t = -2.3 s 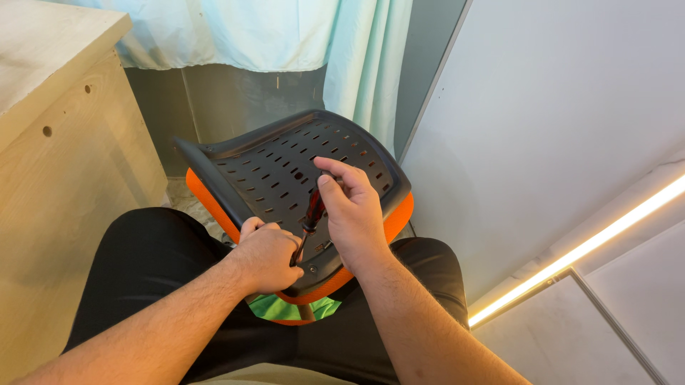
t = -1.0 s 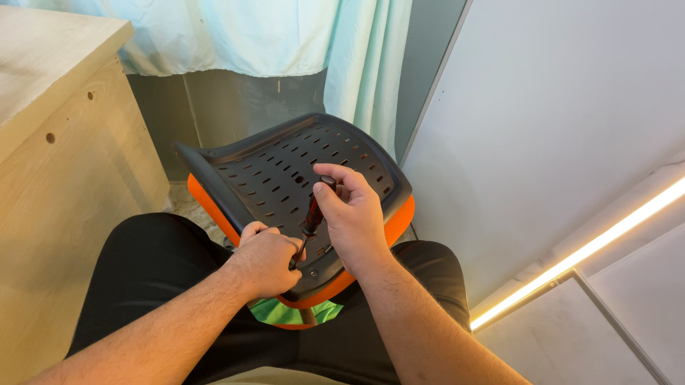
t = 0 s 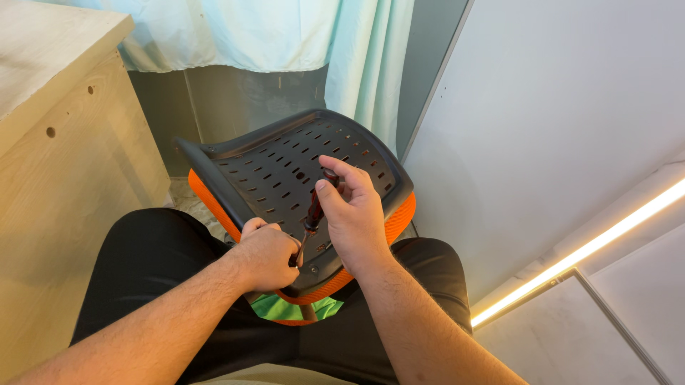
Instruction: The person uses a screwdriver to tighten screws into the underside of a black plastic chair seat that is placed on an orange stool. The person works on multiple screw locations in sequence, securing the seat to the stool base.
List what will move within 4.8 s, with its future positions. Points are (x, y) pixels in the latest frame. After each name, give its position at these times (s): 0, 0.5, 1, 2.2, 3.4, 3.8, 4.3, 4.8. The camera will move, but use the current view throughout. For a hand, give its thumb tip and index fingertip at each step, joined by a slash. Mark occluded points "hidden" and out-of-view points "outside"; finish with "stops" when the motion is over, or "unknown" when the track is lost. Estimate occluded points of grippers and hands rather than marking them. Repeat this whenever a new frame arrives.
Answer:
left hand: (295, 273)/(292, 275) (300, 276)/(287, 277) (303, 273)/(287, 271) (317, 217)/(322, 206) (316, 236)/(317, 220) (303, 267)/(297, 264) (306, 267)/(291, 265) (301, 269)/(304, 262)
right hand: (321, 182)/(320, 161) (321, 183)/(324, 154) (322, 180)/(319, 160) (331, 173)/(327, 155) (341, 171)/(341, 149) (334, 173)/(336, 147) (331, 173)/(329, 151) (329, 171)/(326, 150)

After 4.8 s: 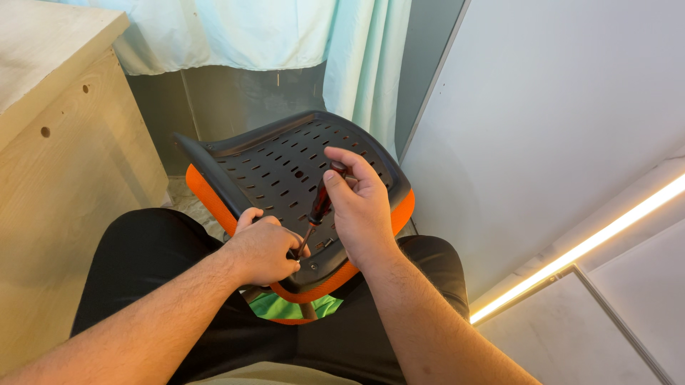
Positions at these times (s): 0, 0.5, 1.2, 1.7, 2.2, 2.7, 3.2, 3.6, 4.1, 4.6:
red and black screwdriver: (320, 204) (319, 203) (320, 201) (323, 201) (346, 193) (327, 210) (316, 208) (292, 211) (296, 219) (293, 219)
left hand: (300, 269)/(303, 262) (310, 266)/(289, 262) (311, 269)/(290, 264) (306, 262)/(296, 260) (300, 243)/(295, 239) (286, 231)/(290, 232) (318, 237)/(313, 209) (306, 223)/(298, 215) (310, 233)/(301, 217) (309, 233)/(300, 216)
right hand: (328, 170)/(325, 149) (331, 175)/(328, 154) (336, 174)/(328, 150) (334, 179)/(335, 148) (346, 180)/(355, 150) (331, 199)/(335, 175) (321, 204)/(323, 182) (336, 240)/(337, 225) (337, 241)/(335, 239) (334, 246)/(337, 243)

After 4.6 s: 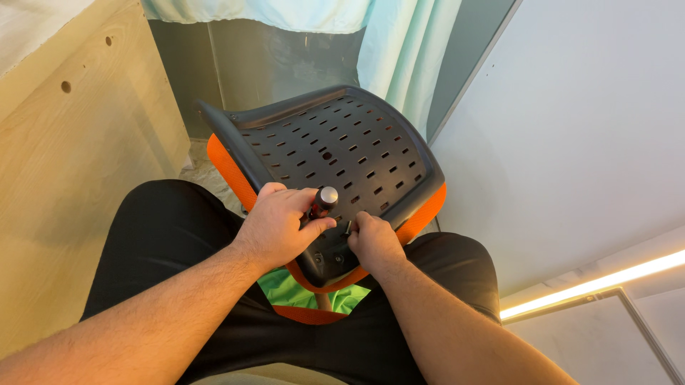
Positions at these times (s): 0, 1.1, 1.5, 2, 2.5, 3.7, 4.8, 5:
red and black screwdriver: (318, 207) (313, 209) (311, 207) (311, 207) (311, 208) (352, 212) (378, 213) (377, 211)
left hand: (334, 225)/(325, 205) (329, 223)/(320, 207) (327, 222)/(317, 208) (327, 221)/(318, 208) (327, 223)/(318, 207) (325, 236)/(327, 208) (350, 223)/(367, 215) (347, 227)/(366, 215)
right hand: (355, 236)/(358, 233) (344, 251)/(339, 241) (340, 259)/(337, 252) (336, 255)/(332, 246) (337, 255)/(347, 259) (345, 214)/(353, 196) (376, 208)/(390, 189) (374, 211)/(389, 189)

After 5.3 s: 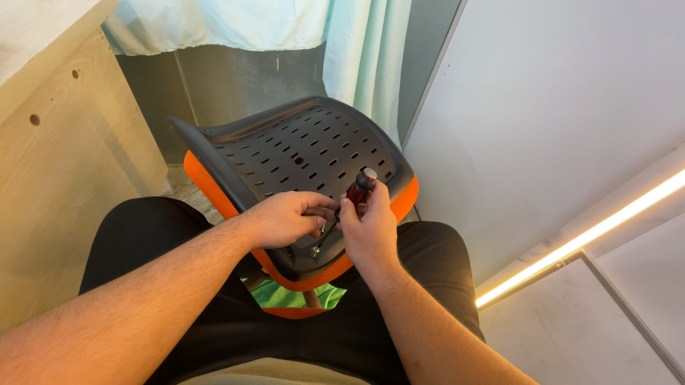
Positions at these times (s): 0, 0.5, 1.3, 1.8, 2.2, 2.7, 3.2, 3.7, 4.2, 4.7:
red and black screwdriver: (349, 202) (343, 202) (328, 204) stops
left hand: (321, 220)/(339, 207) (325, 223)/(333, 211) (333, 221)/(329, 206) (326, 208)/(331, 206) (330, 220)/(326, 203) (323, 209)/(328, 208) (322, 213)/(326, 207) (328, 220)/(325, 215) (324, 212)/(330, 209) (325, 212)/(333, 206)
right hand: (344, 200)/(358, 182) (331, 198)/(351, 189) (341, 169)/(334, 177) (350, 173)/(334, 171) (337, 170)/(335, 174) (342, 172)/(330, 171) (336, 170)/(331, 173) (337, 168)/(337, 172) (340, 170)/(330, 170) (344, 172)/(331, 170)

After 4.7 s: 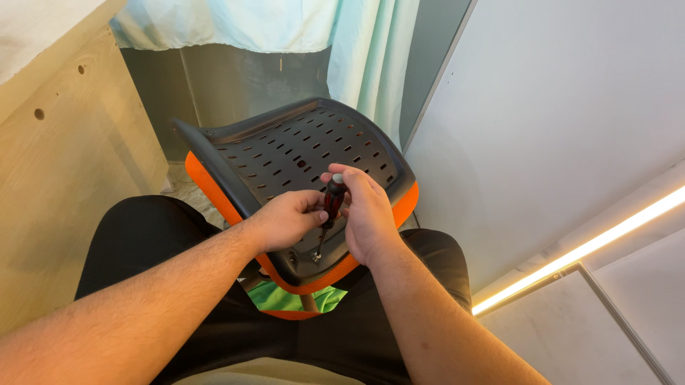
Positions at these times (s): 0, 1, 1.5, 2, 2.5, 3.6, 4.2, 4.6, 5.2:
right hand: (348, 177)/(335, 174) (338, 177)/(336, 179) (338, 177)/(333, 179) (337, 179)/(325, 175) (344, 184)/(331, 176) (341, 186)/(332, 180) (338, 185)/(330, 178) (334, 184)/(334, 178) (346, 187)/(334, 180)

